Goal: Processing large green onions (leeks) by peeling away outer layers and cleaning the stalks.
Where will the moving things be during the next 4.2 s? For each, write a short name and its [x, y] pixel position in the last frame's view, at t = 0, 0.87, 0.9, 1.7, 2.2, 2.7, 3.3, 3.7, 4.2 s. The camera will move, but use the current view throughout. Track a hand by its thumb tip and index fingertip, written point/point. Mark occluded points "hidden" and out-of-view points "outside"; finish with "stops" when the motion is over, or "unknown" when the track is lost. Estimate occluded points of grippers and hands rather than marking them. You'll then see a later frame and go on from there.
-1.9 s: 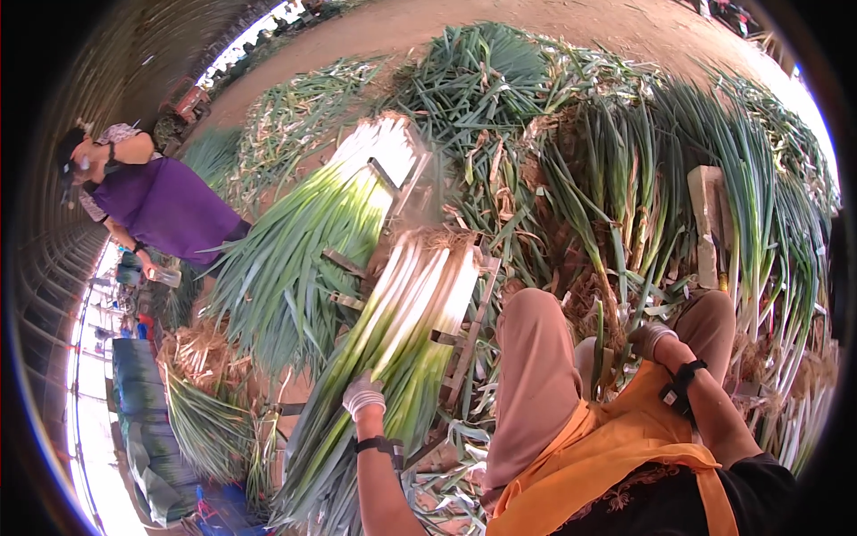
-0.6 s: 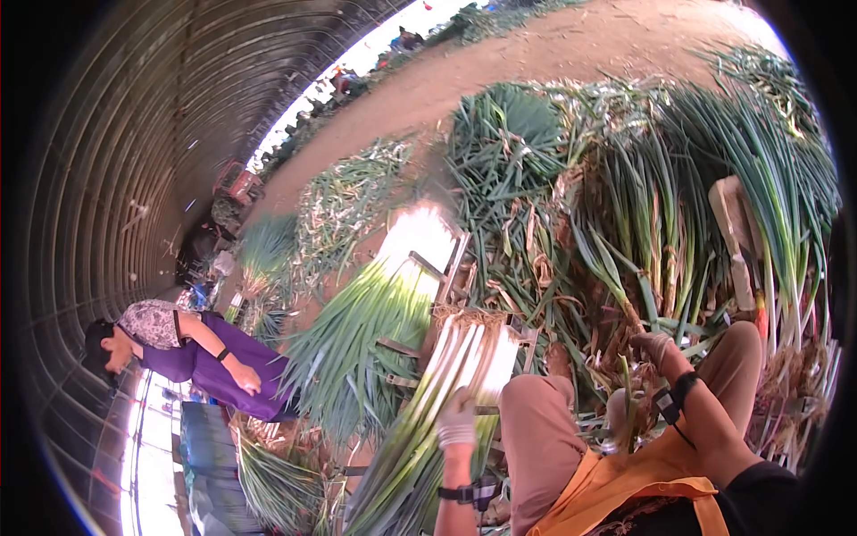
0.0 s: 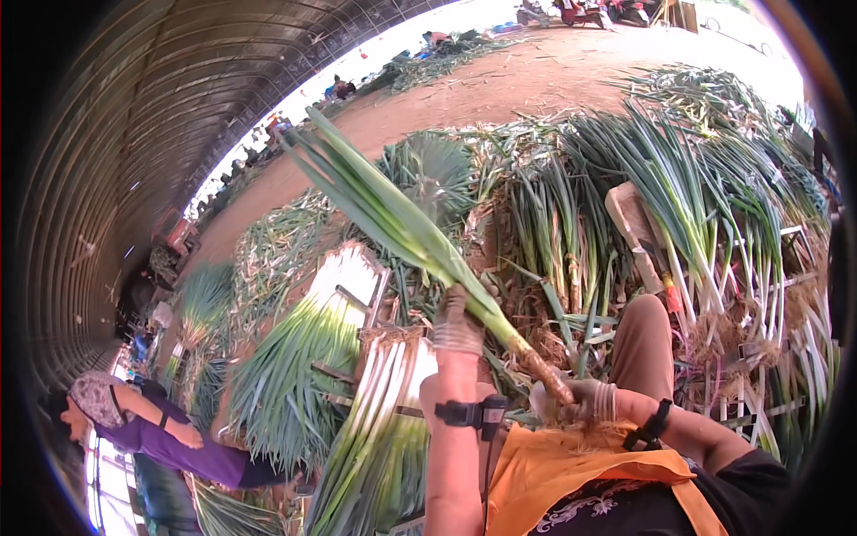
large green onion: [449, 268] [489, 290] [502, 289] [466, 277] [503, 265] [489, 270] [494, 279] stops
left hand: [459, 290]/[469, 276] [530, 327]/[528, 322] [539, 333]/[538, 327] [556, 380]/[552, 387] [531, 359]/[532, 344] [539, 358]/[531, 359] [538, 364]/[525, 362] [528, 359]/[517, 356] [521, 362]/[520, 361]
right hand: [562, 402]/[551, 398] [546, 337]/[538, 333] [532, 319]/[517, 316] [468, 306]/[471, 311] [500, 278]/[490, 284] [477, 289]/[475, 289] [491, 305]/[481, 285] [484, 307]/[478, 310] [476, 317]/[477, 310]

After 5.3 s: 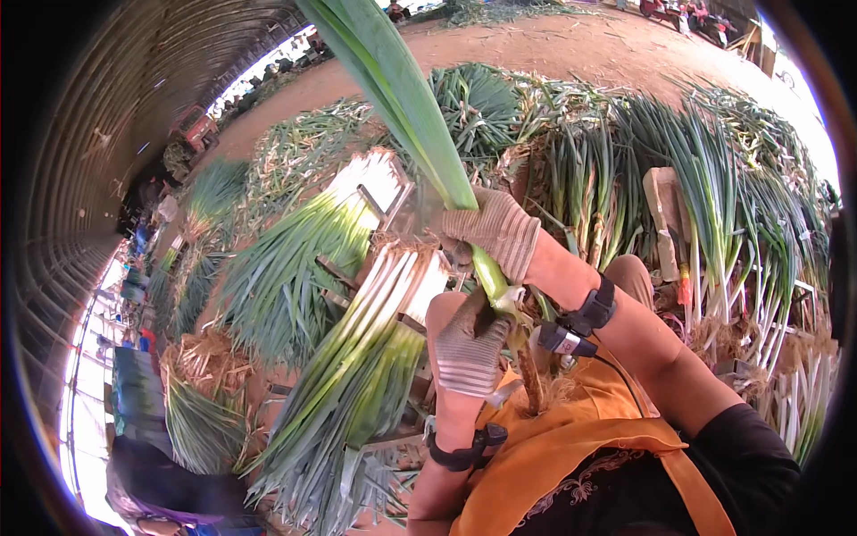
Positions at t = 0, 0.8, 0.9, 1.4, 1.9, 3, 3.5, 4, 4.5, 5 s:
large green onion: [458, 194] [497, 183] [527, 179] [525, 200] [506, 173] [539, 181] [569, 195] [664, 126] [542, 181] [509, 190]
left hand: [511, 321]/[493, 293] [508, 428]/[513, 417] [519, 405]/[519, 388] [526, 313]/[549, 297] [516, 289]/[510, 287] [526, 320]/[521, 313] [523, 329]/[520, 326] [523, 395]/[524, 373] [537, 339]/[543, 326] [516, 330]/[514, 328]
right hand: [434, 224]/[432, 215] [477, 213]/[485, 209] [505, 202]/[510, 201] [532, 234]/[466, 206] [485, 199]/[489, 201] [518, 203]/[517, 203] [547, 211]/[546, 211] [647, 107]/[652, 121] [534, 213]/[509, 198] [491, 217]/[492, 223]

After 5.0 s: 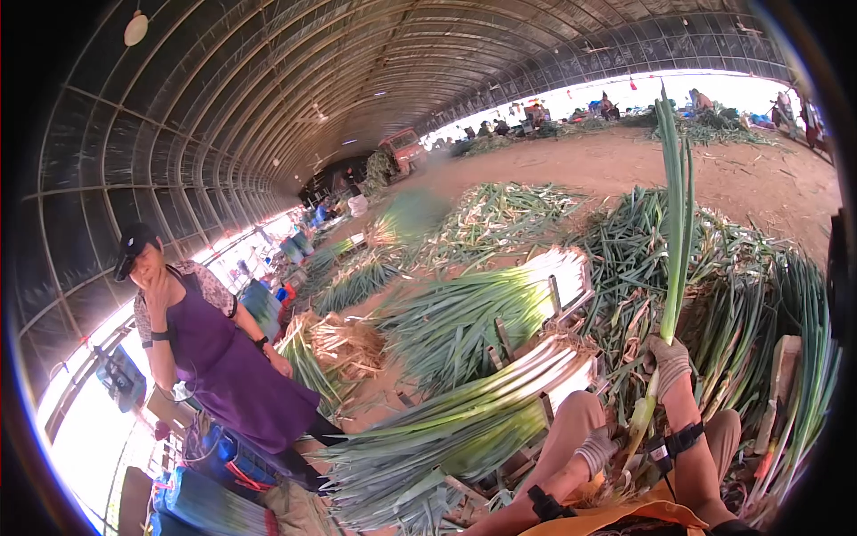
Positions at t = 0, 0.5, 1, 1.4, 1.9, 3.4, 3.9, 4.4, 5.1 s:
large green onion: [669, 322] [695, 328] [687, 323] [694, 344] [737, 322] [657, 311] [655, 318] [646, 319] [653, 335]
left hand: [626, 438]/[625, 437] [644, 448]/[634, 443] [664, 443]/[661, 433] [606, 467]/[607, 456] [591, 484]/[586, 485] [627, 417]/[628, 406] [624, 415]/[624, 406] [631, 405]/[639, 402] [622, 401]/[630, 400]
right hand: [650, 338]/[649, 343] [678, 339]/[672, 339] [668, 334]/[670, 327] [676, 351]/[675, 353] [741, 300]/[737, 298] [651, 314]/[650, 306] [648, 320]/[647, 313] [637, 317]/[636, 311] [668, 328]/[641, 324]

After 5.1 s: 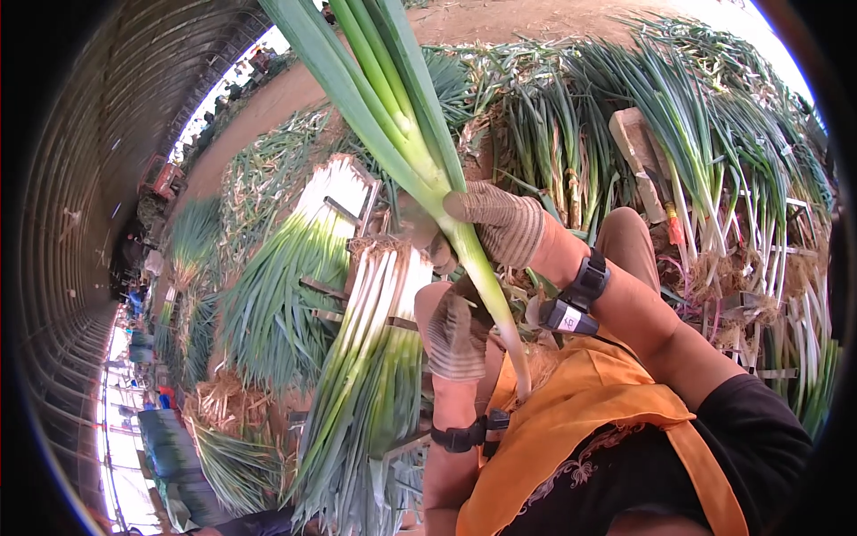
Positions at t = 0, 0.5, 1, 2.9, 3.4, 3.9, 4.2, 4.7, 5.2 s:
large green onion: [446, 208] [461, 204] [467, 206] [494, 198] [521, 110] [511, 127] [517, 147] [535, 158] [534, 158]
left hand: [466, 297]/[475, 287] [482, 293]/[486, 287] [483, 276]/[490, 267] [512, 301]/[510, 293] [536, 311]/[536, 289] [531, 333]/[536, 311] [530, 360]/[528, 342] [535, 361]/[533, 349] [545, 353]/[541, 352]
right hand: [455, 194]/[418, 209] [506, 191]/[421, 209] [518, 199]/[426, 217] [535, 192]/[466, 197] [513, 70]/[495, 76] [499, 93]/[485, 104] [500, 126]/[499, 127] [510, 141]/[515, 133] [505, 156]/[513, 151]

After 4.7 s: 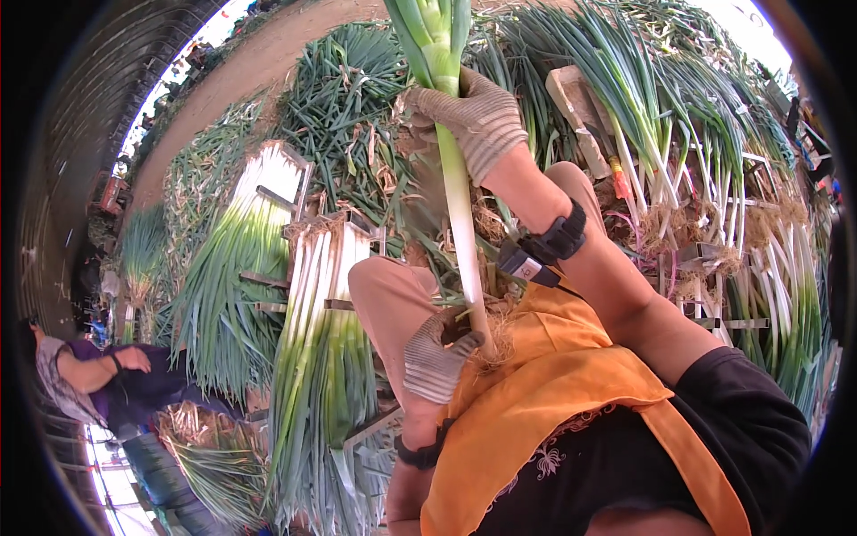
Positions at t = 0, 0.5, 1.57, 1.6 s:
large green onion: [445, 114] [445, 114] [488, 110] [491, 109]
right hand: [412, 98]/[421, 90] [409, 115]/[420, 110] [452, 93]/[461, 94] [456, 89]/[464, 90]

